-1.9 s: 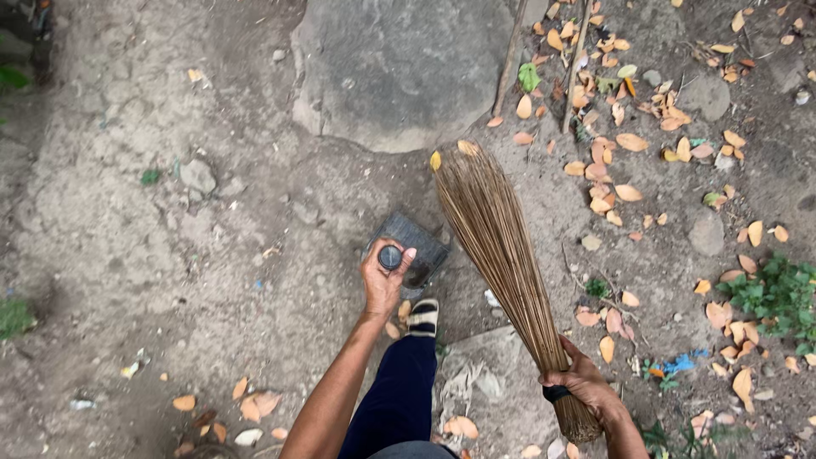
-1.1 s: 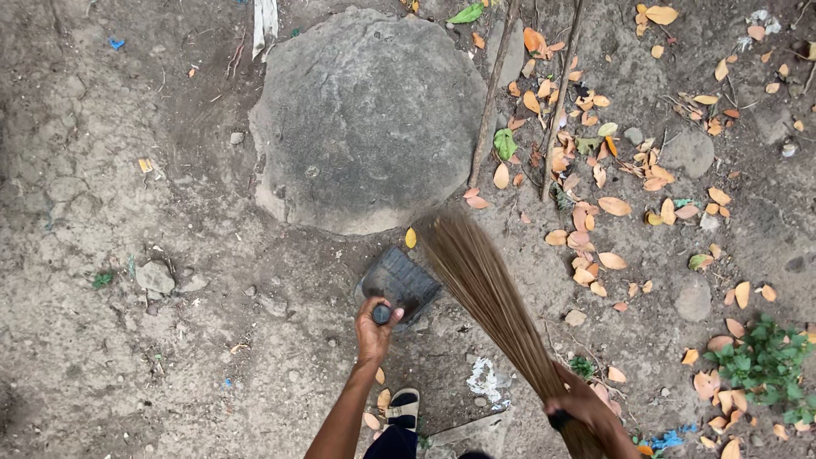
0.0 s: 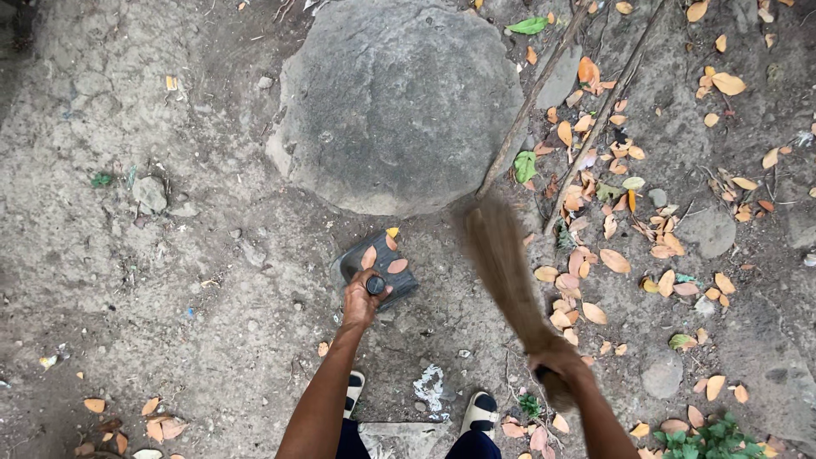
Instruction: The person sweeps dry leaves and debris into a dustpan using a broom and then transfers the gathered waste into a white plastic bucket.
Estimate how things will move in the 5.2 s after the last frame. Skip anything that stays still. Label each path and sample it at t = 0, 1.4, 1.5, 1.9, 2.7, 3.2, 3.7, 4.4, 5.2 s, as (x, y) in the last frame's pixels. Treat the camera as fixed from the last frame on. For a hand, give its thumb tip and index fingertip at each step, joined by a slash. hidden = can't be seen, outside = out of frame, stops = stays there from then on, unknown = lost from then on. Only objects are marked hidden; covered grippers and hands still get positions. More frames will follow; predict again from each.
brown stick broom: (513, 291) (460, 336) (445, 323) (426, 382) (393, 436) (359, 447) outside outside outside
dark gray long-handled dustpan: (376, 270) (340, 316) (332, 318) (310, 331) (275, 339) (214, 442) outside outside outside
left hand: (388, 291)/(380, 278) (352, 345)/(342, 336) (347, 352)/(336, 343) (331, 373)/(326, 359) (268, 382)/(264, 370) outside outside outside outside
right hand: (531, 370)/(539, 351) (525, 425)/(516, 358) (485, 403)/(487, 347) outside/(489, 415) outside outside outside outside outside

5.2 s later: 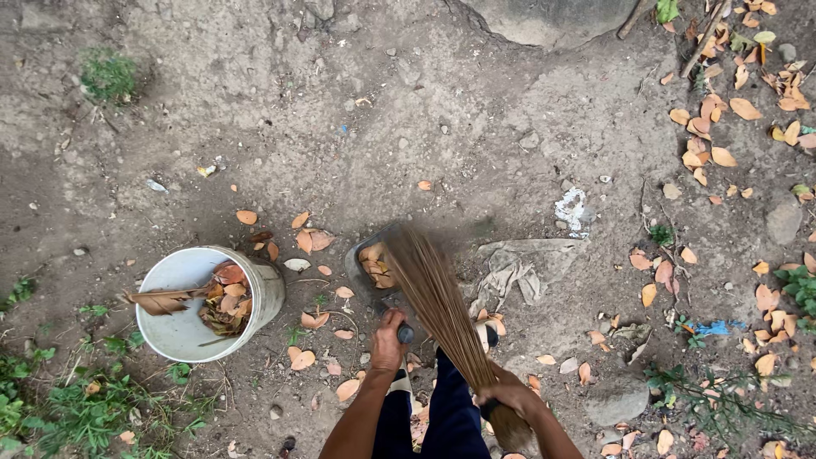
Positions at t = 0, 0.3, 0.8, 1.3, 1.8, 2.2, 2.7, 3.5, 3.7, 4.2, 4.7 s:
brown stick broom: (444, 321) (481, 300) (431, 278) (426, 343) (378, 250) (326, 231) (370, 276) (344, 287) (330, 328) (389, 322) (357, 363)
dark gray long-handled dustpan: (375, 268) (378, 264) (344, 285) (322, 311) (286, 313) (264, 345) (255, 352) (239, 377) (239, 376) (241, 375) (236, 365)
left hand: (405, 342)/(406, 317) (386, 334)/(382, 314) (358, 342)/(351, 323) (350, 365)/(343, 345) (290, 371)/(276, 371) (284, 376)/(268, 381) (288, 378)/(272, 380) (270, 405)/(254, 399) (270, 406)/(256, 398) (262, 420)/(252, 411) (265, 410)/(256, 395)
right hand: (480, 401)/(484, 375) (521, 388)/(531, 343) (478, 351)/(474, 302) (466, 416)/(468, 380) (441, 317)/(435, 260) (378, 270)/(370, 246) (452, 293)/(425, 256) (409, 325)/(395, 289) (384, 372)/(379, 344) (460, 376)/(447, 325) (426, 421)/(424, 370)

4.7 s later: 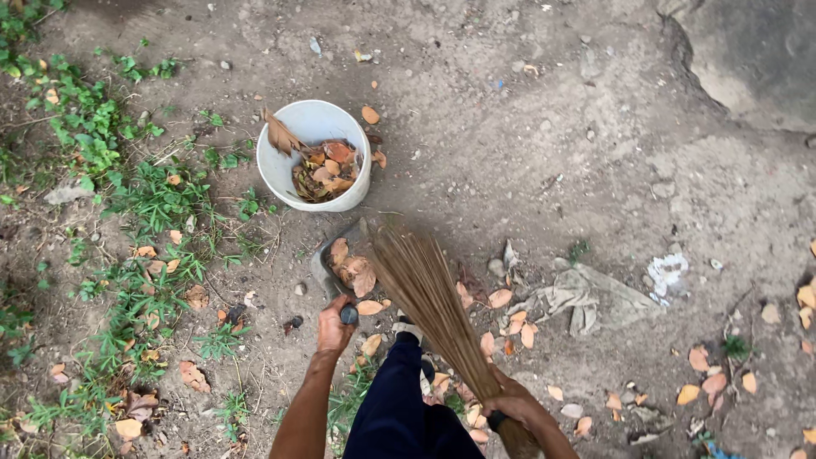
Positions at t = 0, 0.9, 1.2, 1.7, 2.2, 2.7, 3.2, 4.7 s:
brown stick broom: (440, 325) (472, 347) (451, 325) (409, 339) (469, 259) (445, 181) (464, 169) (501, 127)
dark gray long-handled dustpan: (347, 265) (360, 275) (362, 276) (348, 255) (351, 117) outside (325, 13) (467, 29)
left hand: (351, 317)/(352, 301) (346, 317)/(349, 300) (351, 322)/(352, 304) (337, 307)/(343, 290) (341, 160)/(343, 148) (346, 10)/outside (402, 141)/(419, 134) (477, 92)/(471, 62)
right hand: (489, 415)/(497, 367) (497, 442)/(515, 396) (444, 398)/(459, 364) (461, 450)/(464, 387) (539, 414)/(545, 337) (491, 295)/(506, 230) (515, 248)/(515, 212) (527, 118)/(495, 117)

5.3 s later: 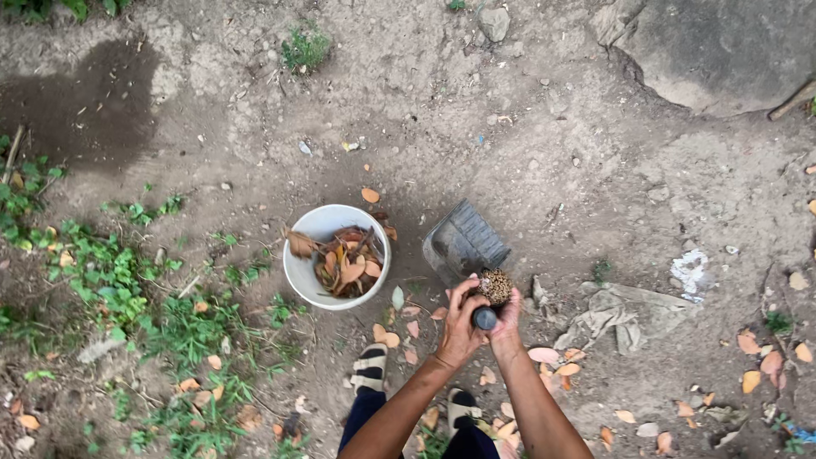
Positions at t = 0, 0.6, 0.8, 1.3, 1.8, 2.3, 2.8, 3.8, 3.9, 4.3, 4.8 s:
brown stick broom: (493, 284) (489, 264) (477, 251) (485, 256) (591, 295) (706, 323) (765, 343) (736, 352) (732, 354) (714, 358) (685, 353)
dark gray long-handled dustpan: (464, 246) (446, 229) (433, 223) (451, 218) (559, 247) (679, 278) (736, 283) (722, 286) (717, 287) (689, 284) (655, 301)
white plastic bucket: (337, 256) (337, 256) (346, 265) (370, 252) (461, 258) (561, 247) (639, 218) (629, 229) (629, 227) (659, 227) (659, 227)
left hand: (500, 318)/(483, 298) (348, 317)/(314, 329) (342, 315)/(315, 329) (359, 310)/(332, 309) (417, 291)/(398, 268) (500, 265)/(485, 240) (568, 228)/(562, 205) (584, 222)/(564, 196) (582, 224)/(558, 199) (617, 267)/(620, 241) (641, 372)/(657, 344)
right hand: (512, 279)/(493, 272) (502, 257)/(456, 266) (489, 245)/(445, 260) (500, 248)/(453, 259) (611, 298)/(550, 284) (732, 335)/(670, 303) (792, 369)/(721, 317) (763, 355)/(706, 331) (758, 355)/(696, 328) (735, 361)/(670, 326) (710, 357)/(673, 336)

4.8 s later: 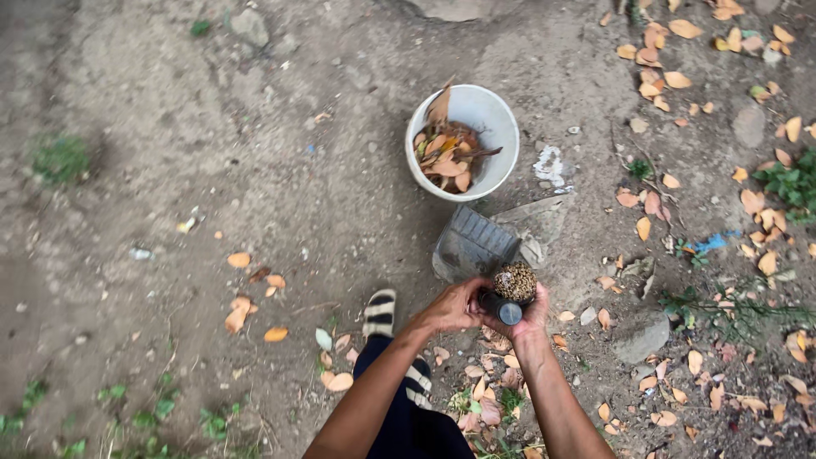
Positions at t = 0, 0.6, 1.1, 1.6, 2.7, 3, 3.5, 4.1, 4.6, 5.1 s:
brown stick broom: (514, 283) (417, 363) (298, 396) (282, 414) (279, 302) (309, 344) (312, 374) (290, 396) (272, 458) (256, 397)
dark gray long-handled dustpan: (474, 249) (349, 337) (228, 389) (173, 453) (220, 423) (219, 416) (209, 409) (208, 420) (202, 420) (211, 420)
left hand: (481, 323)/(489, 287) (407, 425)/(399, 383) (286, 458)/(274, 422) outside outside/(232, 448) (232, 449)/(225, 430) (218, 448)/(214, 428) outside/(207, 441) outside/(200, 455) outside
right hand: (531, 277)/(501, 272) (427, 345)/(405, 351) (307, 377)/(286, 388) (282, 445)/(290, 442) (322, 354)/(317, 329) (371, 390)/(364, 351) (329, 457)/(342, 419) outside/(321, 447) outside outside/(290, 447)

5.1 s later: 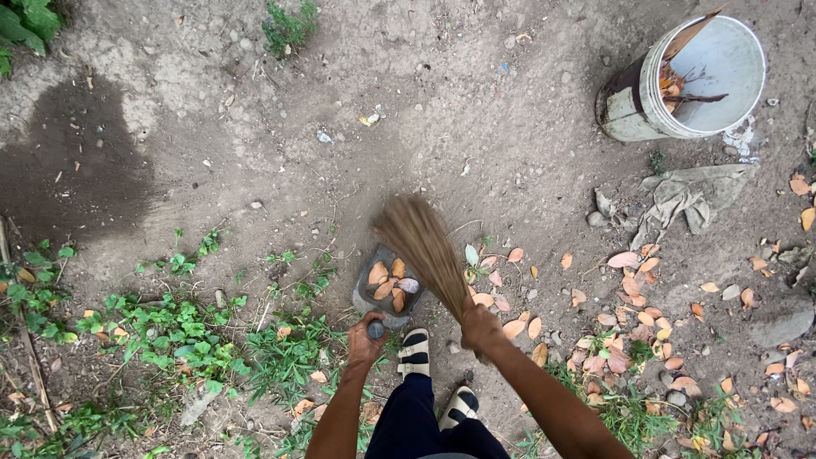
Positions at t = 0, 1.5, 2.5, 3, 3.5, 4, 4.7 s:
brown stick broom: (436, 268) (570, 368) (587, 339) (543, 358) (558, 298) (541, 358) (523, 325)
dark gray long-handled dustpan: (388, 283) (432, 302) (449, 297) (446, 299) (449, 298) (446, 294) (453, 293)
left hand: (388, 332)/(382, 315) (428, 343)/(432, 328) (446, 344)/(448, 329) (444, 345)/(447, 331) (446, 345)/(449, 328) (444, 343)/(447, 328) (440, 340)/(445, 323)
right hand: (472, 335)/(474, 313) outside/(607, 431) (595, 427)/(598, 405) outside/(583, 432) (573, 379)/(578, 369) outside/(592, 449) (547, 409)/(554, 389)

